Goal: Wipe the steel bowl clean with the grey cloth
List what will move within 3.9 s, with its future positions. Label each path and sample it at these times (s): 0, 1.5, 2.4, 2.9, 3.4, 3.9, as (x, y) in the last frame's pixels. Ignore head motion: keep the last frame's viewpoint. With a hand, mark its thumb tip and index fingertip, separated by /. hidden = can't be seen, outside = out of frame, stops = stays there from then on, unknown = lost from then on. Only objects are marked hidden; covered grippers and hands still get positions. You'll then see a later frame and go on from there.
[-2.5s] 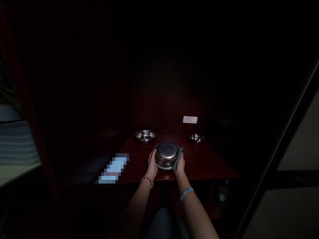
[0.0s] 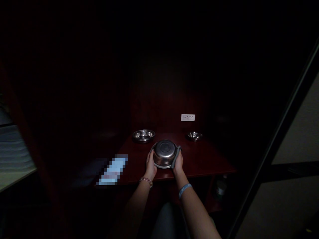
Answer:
deep steel bowl: (164, 153) (166, 153) (168, 152) (169, 153) (172, 152) (172, 153)
grey cloth: (176, 156) (178, 157) (180, 157) (182, 157) (184, 157) (184, 158)
left hand: (153, 151)/(154, 149) (153, 150)/(155, 148) (157, 150)/(158, 149) (159, 150)/(160, 149) (160, 150)/(163, 152) (161, 151)/(164, 152)
right hand: (179, 149)/(174, 148) (180, 150)/(176, 148) (182, 149)/(178, 149) (178, 152)/(177, 152) (182, 150)/(180, 151) (183, 152)/(181, 152)

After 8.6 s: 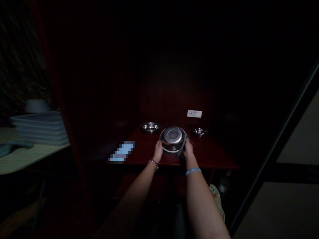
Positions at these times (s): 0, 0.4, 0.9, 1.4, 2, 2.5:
deep steel bowl: (173, 139) (171, 142) (172, 144) (174, 141) (172, 146) (175, 142)

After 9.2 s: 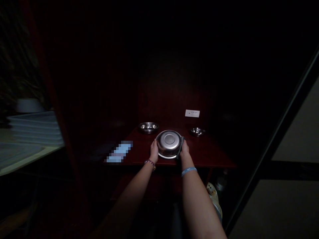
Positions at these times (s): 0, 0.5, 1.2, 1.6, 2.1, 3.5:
grey cloth: (180, 147) (181, 148) (186, 142) (187, 142) hidden (167, 139)
right hand: (182, 139)/(179, 141) (182, 140)/(179, 141) (190, 141)/(187, 141) (193, 139)/(190, 139) unknown

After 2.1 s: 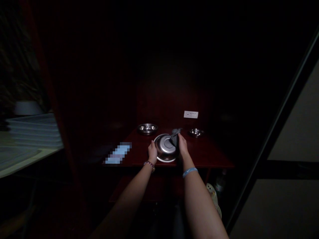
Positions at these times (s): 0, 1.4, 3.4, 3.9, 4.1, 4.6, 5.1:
deep steel bowl: (166, 147) hidden (165, 147) (165, 147) (165, 148) (164, 147) (160, 144)
grey cloth: hidden (165, 140) hidden (173, 150) (173, 150) (170, 149) (165, 147)

